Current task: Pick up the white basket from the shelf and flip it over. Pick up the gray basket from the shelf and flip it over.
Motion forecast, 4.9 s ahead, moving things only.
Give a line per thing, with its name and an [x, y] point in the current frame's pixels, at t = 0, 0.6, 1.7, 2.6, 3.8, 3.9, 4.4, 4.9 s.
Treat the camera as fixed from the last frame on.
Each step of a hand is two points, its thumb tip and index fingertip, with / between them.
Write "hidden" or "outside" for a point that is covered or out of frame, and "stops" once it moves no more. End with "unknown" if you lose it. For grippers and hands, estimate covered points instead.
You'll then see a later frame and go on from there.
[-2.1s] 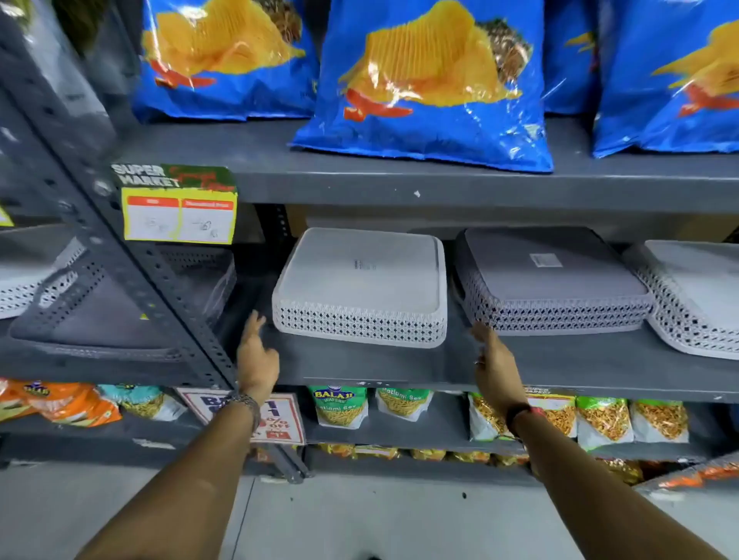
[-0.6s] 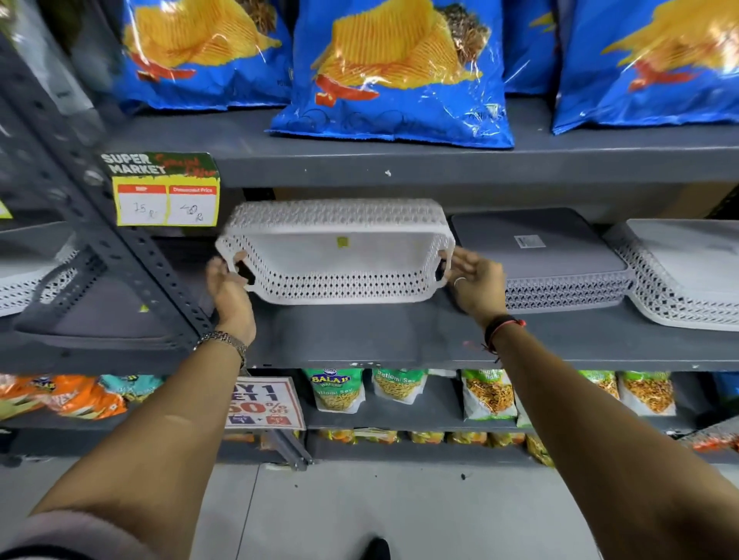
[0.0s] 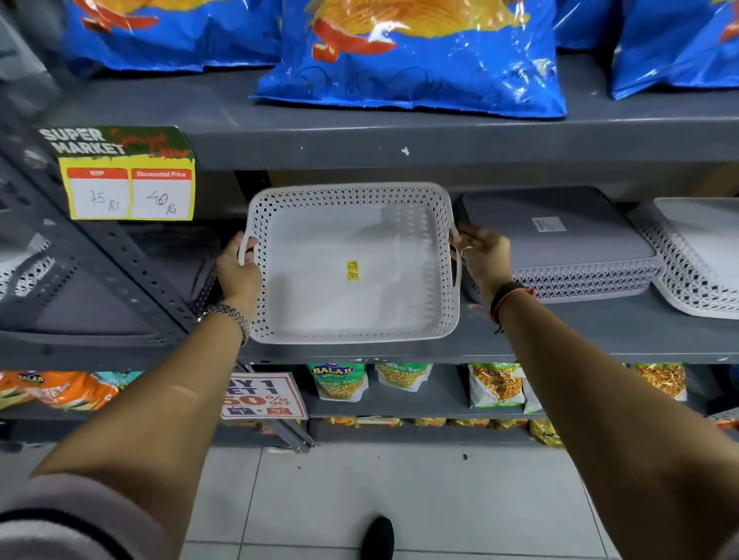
white plastic basket: [352, 263] [355, 270] [295, 269] stops
gray plastic basket: [557, 244] [557, 244] [557, 244] [558, 242] [552, 249] [550, 252] [543, 261] [553, 264]
left hand: [250, 257]/[251, 238] [266, 241]/[256, 231] [490, 241]/[492, 252] [488, 224]/[472, 238] [464, 245]/[456, 213] [462, 240]/[456, 214] [452, 245]/[452, 242] [481, 230]/[479, 202]
right hand: [459, 245]/[457, 232] [451, 244]/[443, 236] [704, 245]/[690, 240] [683, 202]/[633, 219] [666, 237]/[657, 216] [660, 238]/[650, 218] [631, 240]/[626, 227] [702, 236]/[692, 224]

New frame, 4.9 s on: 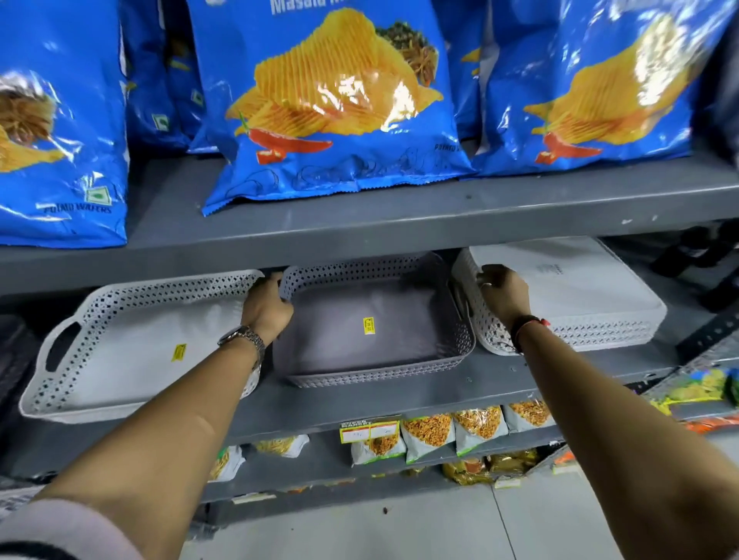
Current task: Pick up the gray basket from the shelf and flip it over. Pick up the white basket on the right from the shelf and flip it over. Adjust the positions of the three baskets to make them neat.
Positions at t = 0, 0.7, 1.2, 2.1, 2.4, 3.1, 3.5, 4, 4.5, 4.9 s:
white plastic basket: [561, 293] [561, 293] [571, 294] [602, 253] [578, 284] [550, 290] [555, 295] stops
left hand: [283, 298]/[285, 269] [453, 302]/[461, 283] [511, 280]/[493, 290] [483, 294]/[509, 278] [480, 298]/[469, 260] [461, 284]/[460, 273] [463, 284]/[463, 260] [371, 304]/[373, 274] [277, 337]/[247, 313] [285, 334]/[260, 326]
right hand: [487, 284]/[483, 271] [665, 293]/[657, 282] [685, 275]/[657, 284] [717, 264]/[693, 252] [683, 276]/[665, 251] [629, 262]/[616, 257] [624, 261]/[616, 266] [570, 270]/[565, 257] [477, 303]/[482, 308] [458, 312]/[468, 299]

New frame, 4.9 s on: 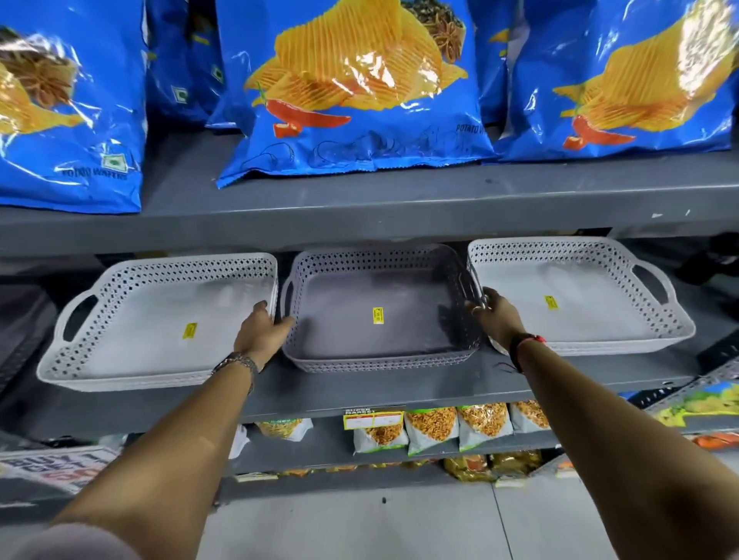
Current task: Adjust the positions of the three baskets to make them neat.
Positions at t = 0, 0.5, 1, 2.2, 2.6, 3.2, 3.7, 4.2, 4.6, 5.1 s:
white plastic basket: [169, 321] [174, 321] [174, 321] [185, 291] [184, 290] [171, 323] [168, 330] stops
gray plastic basket: [379, 308] [379, 307] [381, 308] [374, 277] [375, 278] [379, 315] [379, 324] stops
white plastic basket: [572, 294] [568, 296] [569, 296] [544, 269] [546, 269] [567, 303] [572, 311] stops
left hand: [293, 318]/[269, 309] [287, 312]/[279, 312] [292, 306]/[264, 290] [287, 280]/[279, 273] [288, 286]/[283, 280] [285, 325]/[276, 307] [283, 334]/[273, 314] [282, 346]/[271, 314] stops
right hand: [469, 306]/[480, 294] [474, 306]/[477, 296] [471, 301]/[484, 290] [464, 275]/[461, 274] [466, 282]/[460, 279] [477, 319]/[471, 318] [481, 326]/[474, 326] stops

